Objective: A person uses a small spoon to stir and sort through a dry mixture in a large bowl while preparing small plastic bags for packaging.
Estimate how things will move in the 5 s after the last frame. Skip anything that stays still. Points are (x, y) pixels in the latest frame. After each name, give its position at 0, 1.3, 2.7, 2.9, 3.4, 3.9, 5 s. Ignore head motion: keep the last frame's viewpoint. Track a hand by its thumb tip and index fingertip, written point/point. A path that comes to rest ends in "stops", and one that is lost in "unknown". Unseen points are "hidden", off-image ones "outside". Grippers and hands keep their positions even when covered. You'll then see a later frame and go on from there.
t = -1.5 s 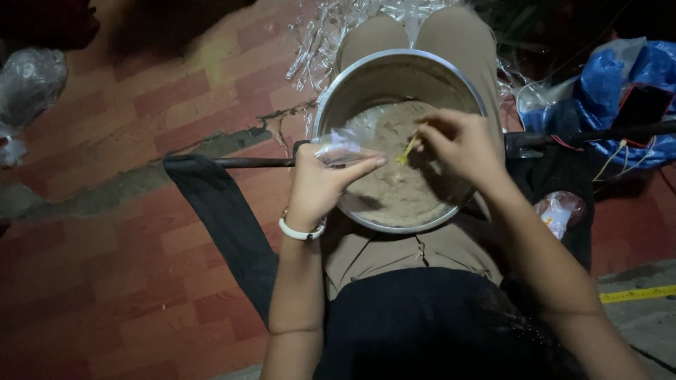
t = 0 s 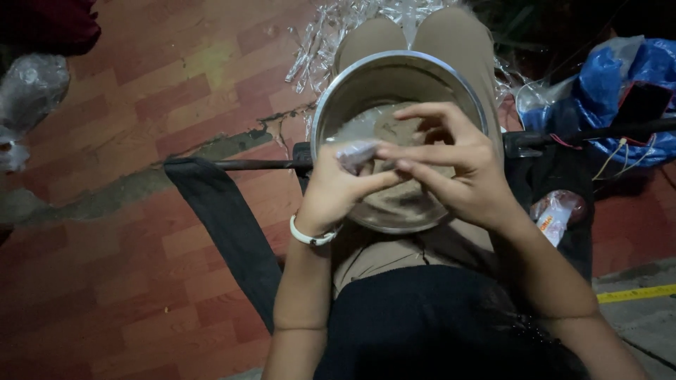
small yellow spoon: hidden (426, 179) (426, 179) (426, 179) (423, 175) (413, 148) (421, 166)
small clear plastic bag: (359, 154) (375, 146) hidden hidden hidden hidden hidden
small clear plastic bag: hidden hidden (375, 165) (364, 155) (338, 150) (349, 156) (356, 146)
left hand: (401, 173)/(404, 157) (402, 156)/(429, 146) (404, 170)/(418, 168) (382, 145)/(394, 145) (382, 159)/(378, 154) (386, 170)/(384, 160) (393, 149)/(395, 144)
right hand: (397, 168)/(385, 147) (425, 141)/(446, 139) (400, 148)/(403, 138) (410, 155)/(420, 146) (440, 209)/(426, 182) (415, 136)/(416, 128) (432, 185)/(419, 174)

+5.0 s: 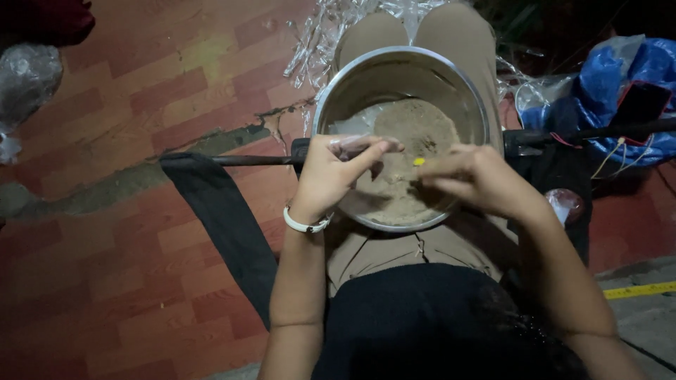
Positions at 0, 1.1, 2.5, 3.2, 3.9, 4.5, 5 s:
small yellow spoon: (423, 165) (426, 171) (426, 171) (426, 171) (403, 154) (437, 107) (435, 133)
small clear plastic bag: (357, 145) (422, 169) hidden hidden hidden hidden hidden
small clear plastic bag: hidden hidden (365, 142) (357, 152) (351, 155) (351, 154) (369, 140)
left hand: (395, 148)/(397, 143) (436, 202)/(434, 215) (377, 144)/(407, 136) (387, 157)/(388, 153) (379, 158)/(382, 154) (388, 156)/(388, 144) (383, 135)/(397, 134)
right hand: (433, 185)/(420, 173) (480, 93)/(444, 92) (522, 12)/outside (436, 177)/(422, 149) (414, 135)/(406, 126) (461, 76)/(451, 62) (449, 156)/(435, 145)

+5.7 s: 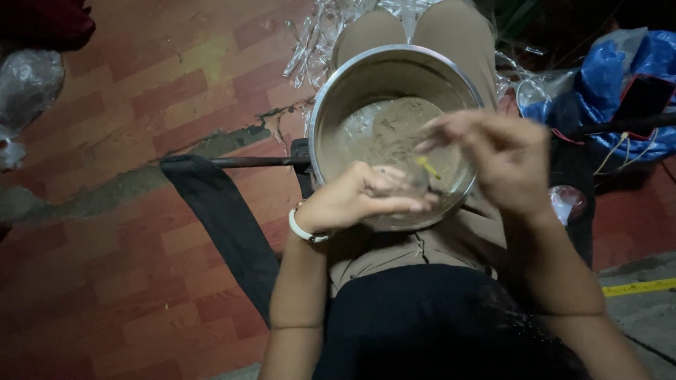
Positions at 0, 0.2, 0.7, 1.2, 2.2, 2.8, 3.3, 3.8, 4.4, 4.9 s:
small yellow spoon: (428, 167) (428, 167) (428, 167) (428, 167) (428, 167) (370, 155) (398, 144) (410, 110) (424, 161) (436, 170)
small clear plastic bag: (410, 177) (466, 158) (413, 169) (419, 170) hidden hidden hidden hidden hidden hidden
small clear plastic bag: hidden hidden hidden hidden hidden (333, 170) (338, 171) (347, 165) (367, 138) (390, 167)
left hand: (418, 213)/(411, 221) (403, 227)/(416, 221) (412, 178)/(423, 195) (413, 172)/(424, 177) (326, 153)/(361, 142) (326, 158)/(330, 162) (360, 169)/(358, 159) (372, 161)/(369, 153) (377, 141)/(384, 134) (413, 188)/(425, 178)
right hand: (451, 122)/(433, 125) (544, 64)/(522, 77) (482, 118)/(430, 107) (410, 166)/(428, 161) (462, 161)/(461, 110) (379, 133)/(378, 126) (407, 121)/(399, 112) (426, 76)/(418, 66) (454, 179)/(436, 166) (407, 172)/(388, 164)

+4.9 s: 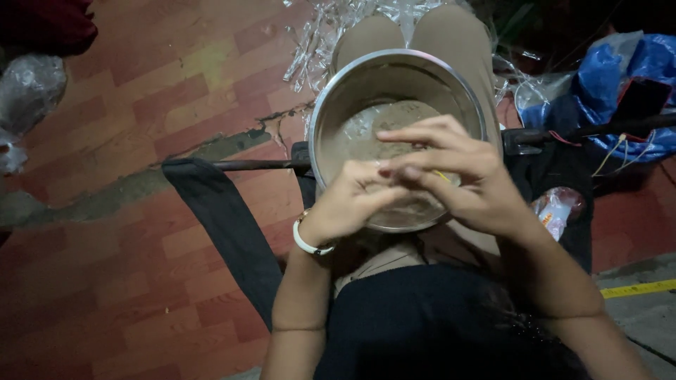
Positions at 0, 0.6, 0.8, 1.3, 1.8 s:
small clear plastic bag: (389, 169) (451, 163) (442, 164) (422, 160) (451, 124)
left hand: (412, 189)/(424, 180) (405, 169)/(425, 175) (434, 196)/(451, 201) (410, 164)/(433, 177) (396, 169)/(392, 151)
right hand: (406, 174)/(387, 165) (474, 131)/(452, 140) (450, 139)/(429, 128) (425, 165)/(444, 161) (525, 64)/(526, 84)

